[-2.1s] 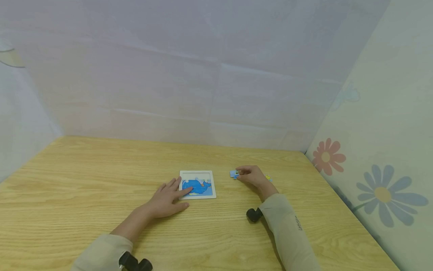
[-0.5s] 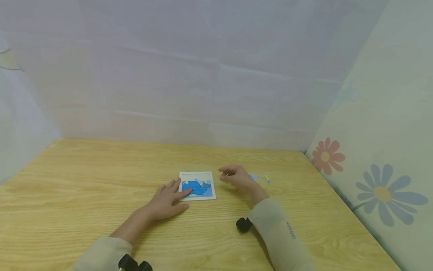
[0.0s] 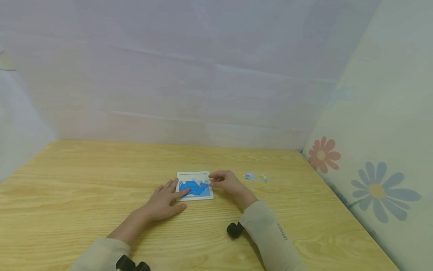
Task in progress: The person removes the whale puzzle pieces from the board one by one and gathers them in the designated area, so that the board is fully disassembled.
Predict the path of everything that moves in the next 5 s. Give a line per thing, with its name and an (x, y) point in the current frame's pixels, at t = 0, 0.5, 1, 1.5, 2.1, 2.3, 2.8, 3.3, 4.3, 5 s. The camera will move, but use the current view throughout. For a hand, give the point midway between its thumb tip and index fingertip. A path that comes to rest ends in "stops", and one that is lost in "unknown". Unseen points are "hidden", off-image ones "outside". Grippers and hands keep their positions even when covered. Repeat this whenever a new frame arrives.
blue whale-tail puzzle piece: (204, 185) (204, 185) (204, 185) (204, 185) (205, 184) (205, 185) (204, 185) (203, 182) (249, 174) (269, 181)
right hand: (203, 181) (200, 184) (200, 185) (200, 185) (200, 183) (200, 183) (200, 183) (201, 180) (246, 173) (266, 182)

